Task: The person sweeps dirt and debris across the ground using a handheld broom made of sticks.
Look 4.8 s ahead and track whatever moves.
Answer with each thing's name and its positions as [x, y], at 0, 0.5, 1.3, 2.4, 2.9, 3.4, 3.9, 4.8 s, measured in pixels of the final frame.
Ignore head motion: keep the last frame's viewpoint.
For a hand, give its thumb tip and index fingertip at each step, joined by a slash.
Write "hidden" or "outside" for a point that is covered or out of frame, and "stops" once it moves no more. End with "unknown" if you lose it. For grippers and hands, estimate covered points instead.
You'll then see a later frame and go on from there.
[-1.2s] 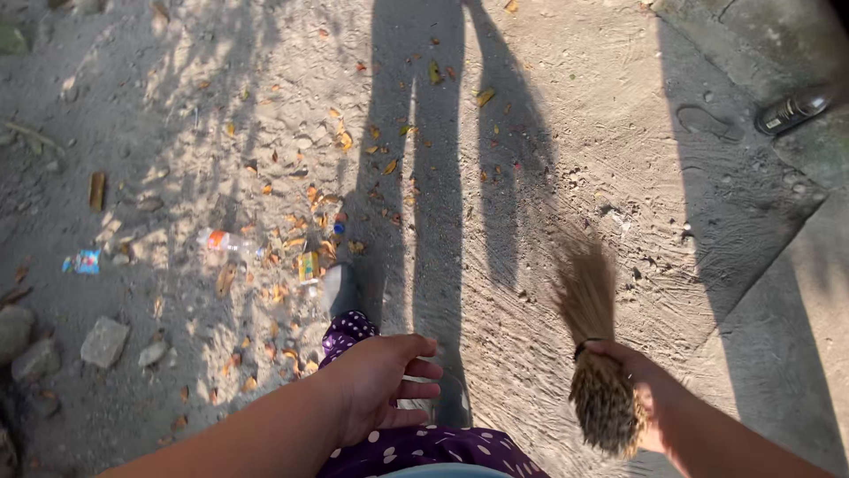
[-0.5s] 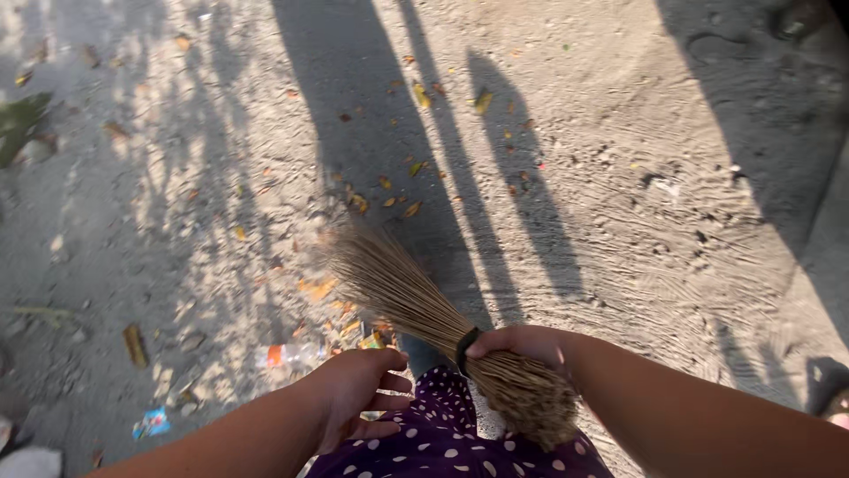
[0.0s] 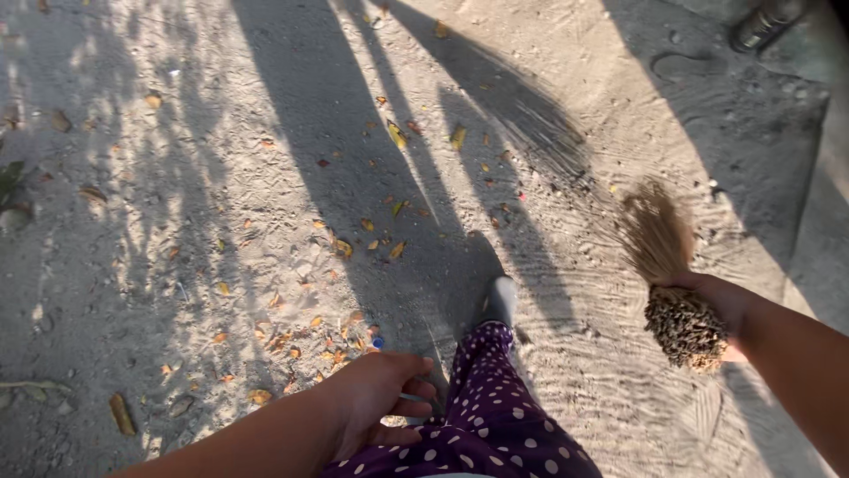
stick broom with black band: [670, 272] [489, 248] [544, 170] [434, 157] [694, 166] [613, 164] [708, 122] [491, 23]
left hand: [425, 364]/[431, 378] [498, 252]/[492, 269] [446, 193]/[444, 215] [373, 97]/[372, 119] [469, 104]/[462, 125] [574, 94]/[561, 115] [516, 68]/[508, 92] [338, 27]/[345, 53]
right hand: [656, 278]/[647, 301] [510, 264]/[496, 275] [535, 181]/[541, 204] [446, 171]/[450, 186] [692, 178]/[686, 197] [633, 184]/[621, 192] [710, 127]/[703, 158] [505, 19]/[517, 59]

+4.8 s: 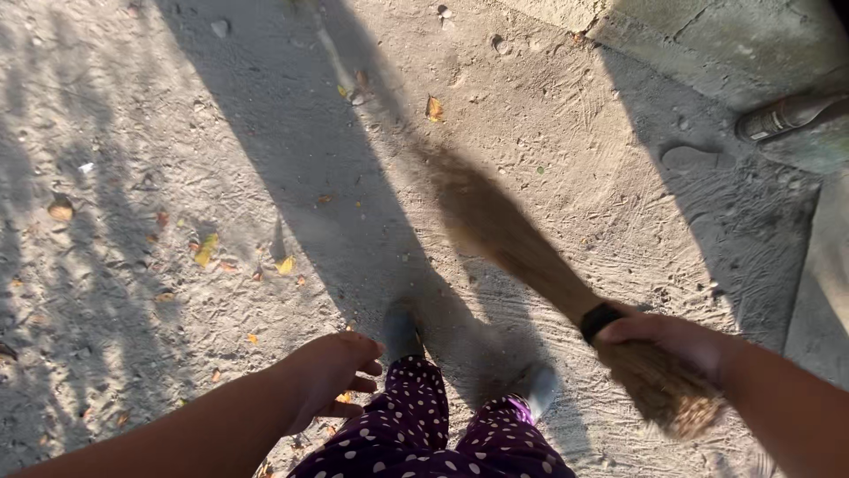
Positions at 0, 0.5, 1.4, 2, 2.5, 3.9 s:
stick broom with black band: [568, 295] [496, 234] [581, 210] outside outside outside
left hand: [376, 348]/[380, 355] [320, 366]/[328, 374] [551, 201]/[548, 213] outside outside outside
right hand: [602, 329]/[605, 353] [490, 245]/[502, 272] [709, 319]/[618, 266] outside outside outside

